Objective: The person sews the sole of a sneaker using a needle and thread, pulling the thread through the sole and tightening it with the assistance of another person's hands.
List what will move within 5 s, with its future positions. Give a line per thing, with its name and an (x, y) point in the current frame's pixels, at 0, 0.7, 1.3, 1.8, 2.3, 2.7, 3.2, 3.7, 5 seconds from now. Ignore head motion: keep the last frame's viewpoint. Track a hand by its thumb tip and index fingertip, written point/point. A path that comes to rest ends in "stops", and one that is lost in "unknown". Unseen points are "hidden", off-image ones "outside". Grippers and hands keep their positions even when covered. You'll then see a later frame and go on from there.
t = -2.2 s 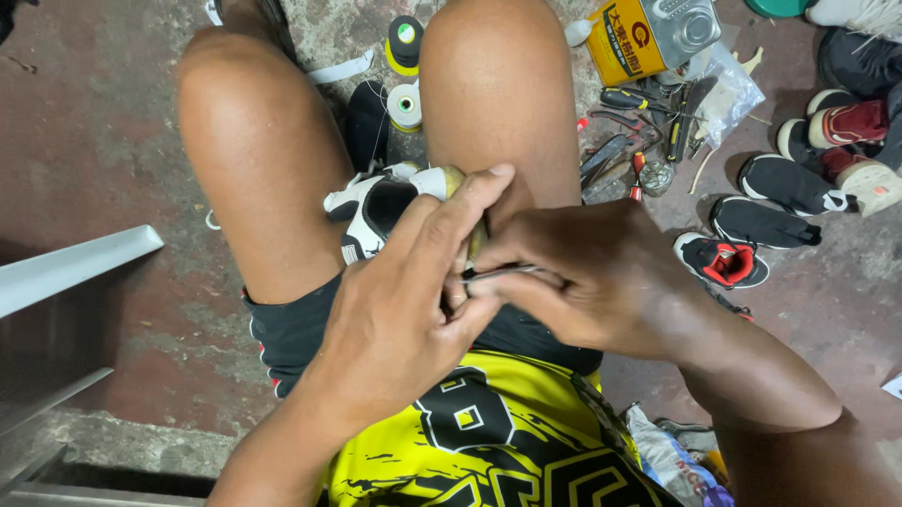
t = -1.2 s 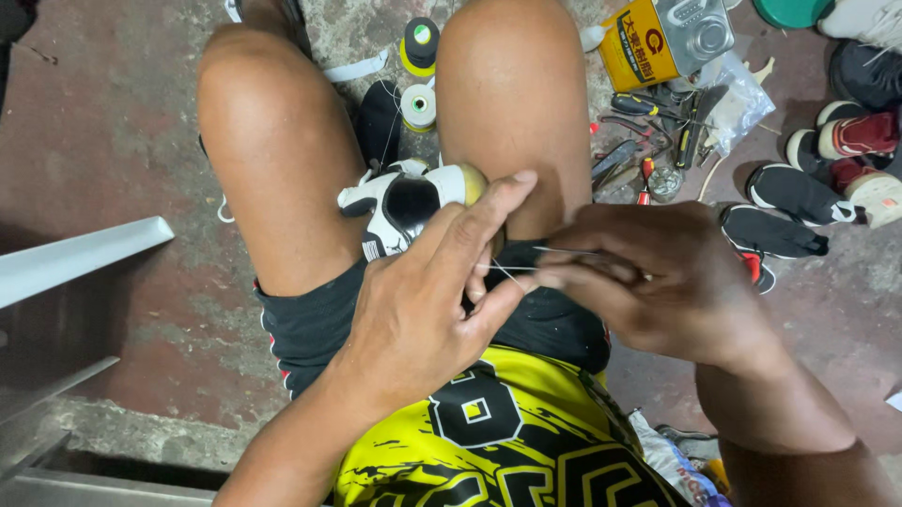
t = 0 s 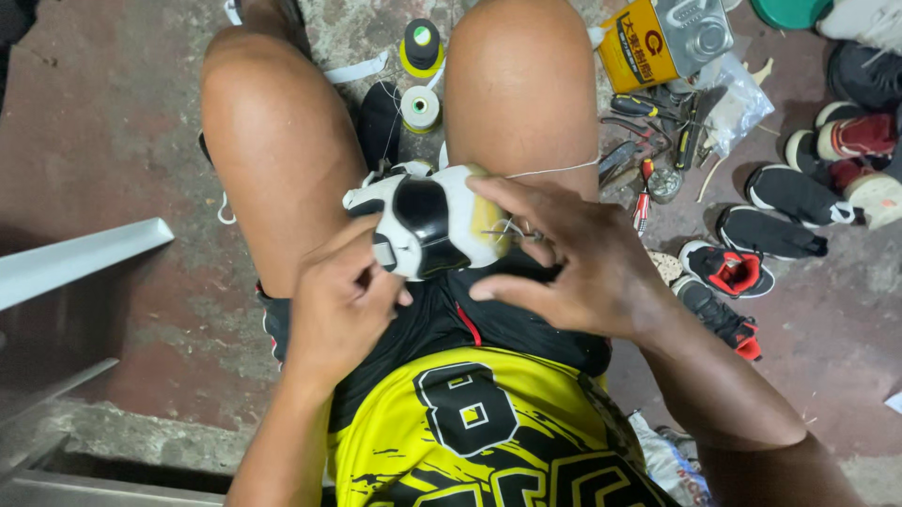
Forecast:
white and black sneaker with yellowed sole: (427, 223) (448, 213) (474, 206) (458, 205) (459, 220) (464, 217) (442, 220) (433, 222) (422, 225)
sewing awl needle: (527, 234) (579, 212) (600, 199) (573, 205) (596, 218) (604, 215) (545, 232) (540, 221) hidden
white sewing thread: (543, 170) (323, 258) (304, 199) (541, 201) (560, 218) (559, 218) (522, 187) (511, 218) hidden
left hand: (397, 250)/(398, 252) (260, 271)/(234, 332) (418, 263)/(429, 233) (438, 226)/(436, 216) (279, 245)/(265, 295) (440, 258)/(437, 247) (416, 242)/(412, 239) (414, 246)/(415, 244) (398, 265)/(401, 253)
right hand: (481, 297)/(484, 183) (502, 249)/(502, 164) (536, 244)/(536, 155) (513, 242)/(517, 154) (540, 256)/(538, 170) (547, 251)/(546, 170) (531, 284)/(558, 140) (514, 254)/(519, 178) (461, 173)/(479, 207)

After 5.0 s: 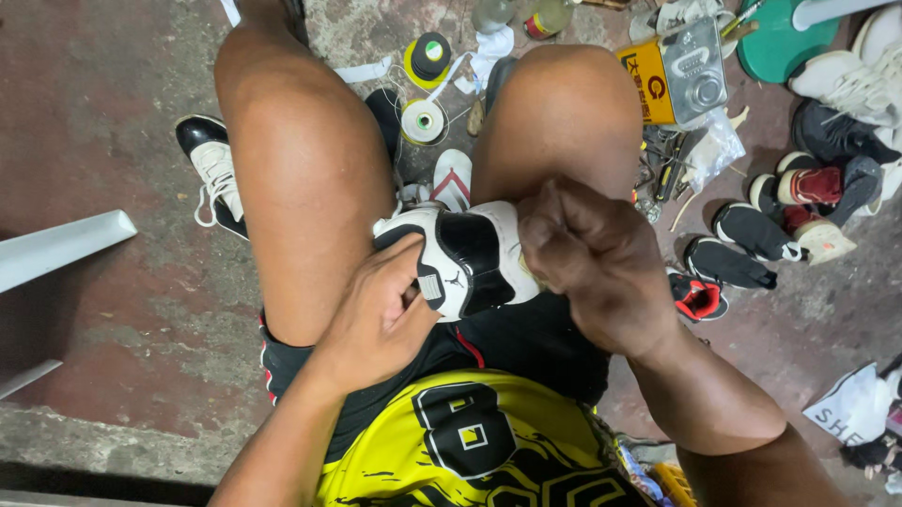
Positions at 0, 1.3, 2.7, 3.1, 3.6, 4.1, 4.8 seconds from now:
white and black sneaker with yellowed sole: (462, 258) (447, 221) (449, 215) (448, 217) (439, 216) (439, 245) (479, 231)
sewing awl needle: hidden (552, 281) (534, 260) (526, 261) hidden hidden (625, 257)
white sewing thread: hidden (588, 207) (588, 207) (588, 207) (588, 207) (295, 310) (469, 270)
left hand: (435, 297)/(439, 285) (466, 271)/(454, 244) (474, 270)/(452, 243) (483, 271)/(455, 239) (475, 266)/(446, 242) (154, 296)/(187, 315) (442, 282)/(436, 277)
right hand: (531, 223)/(542, 257) (563, 288)/(540, 251) (583, 293)/(549, 245) (589, 316)/(551, 255) (521, 265)/(524, 256) (549, 266)/(564, 262) (594, 257)/(604, 248)

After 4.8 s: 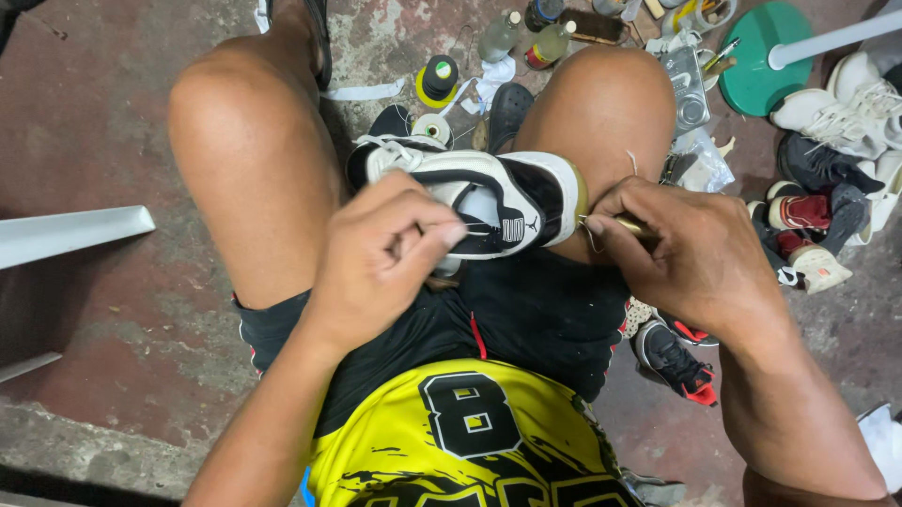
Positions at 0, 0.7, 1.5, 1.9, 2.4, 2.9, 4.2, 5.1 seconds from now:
white and black sneaker with yellowed sole: (486, 201) (472, 201) (480, 205) (481, 208) (471, 212) (479, 187) (482, 183) (480, 205)
sewing awl needle: (623, 225) (555, 223) (565, 225) (570, 226) (601, 223) (584, 240) hidden (578, 230)
white sewing thread: (476, 230) (609, 169) (615, 174) (603, 173) (591, 228) (608, 208) (624, 176) (601, 172)
left hand: (451, 239)/(445, 237) (451, 220)/(454, 236) (449, 248)/(447, 246) (443, 239)/(444, 247) (422, 226)/(438, 216) (580, 245)/(566, 228) (582, 279)/(572, 134) (459, 238)/(463, 234)
right hand: (594, 226)/(603, 219) (556, 241)/(579, 230) (586, 262)/(579, 241) (561, 238)/(617, 234) (620, 221)/(714, 240) (609, 243)/(685, 246) (693, 144)/(722, 112) (524, 267)/(545, 168)

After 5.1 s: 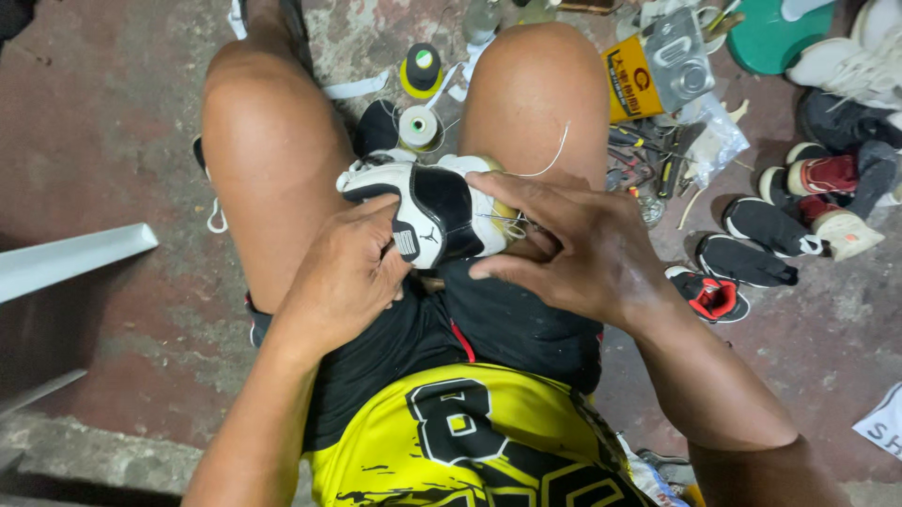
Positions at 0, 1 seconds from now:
sewing awl needle: (524, 228) (546, 215)
white sewing thread: (547, 166) (298, 277)
left hand: (411, 242)/(416, 238) (221, 248)/(220, 233)
right hand: (476, 268)/(483, 167) (490, 245)/(489, 171)

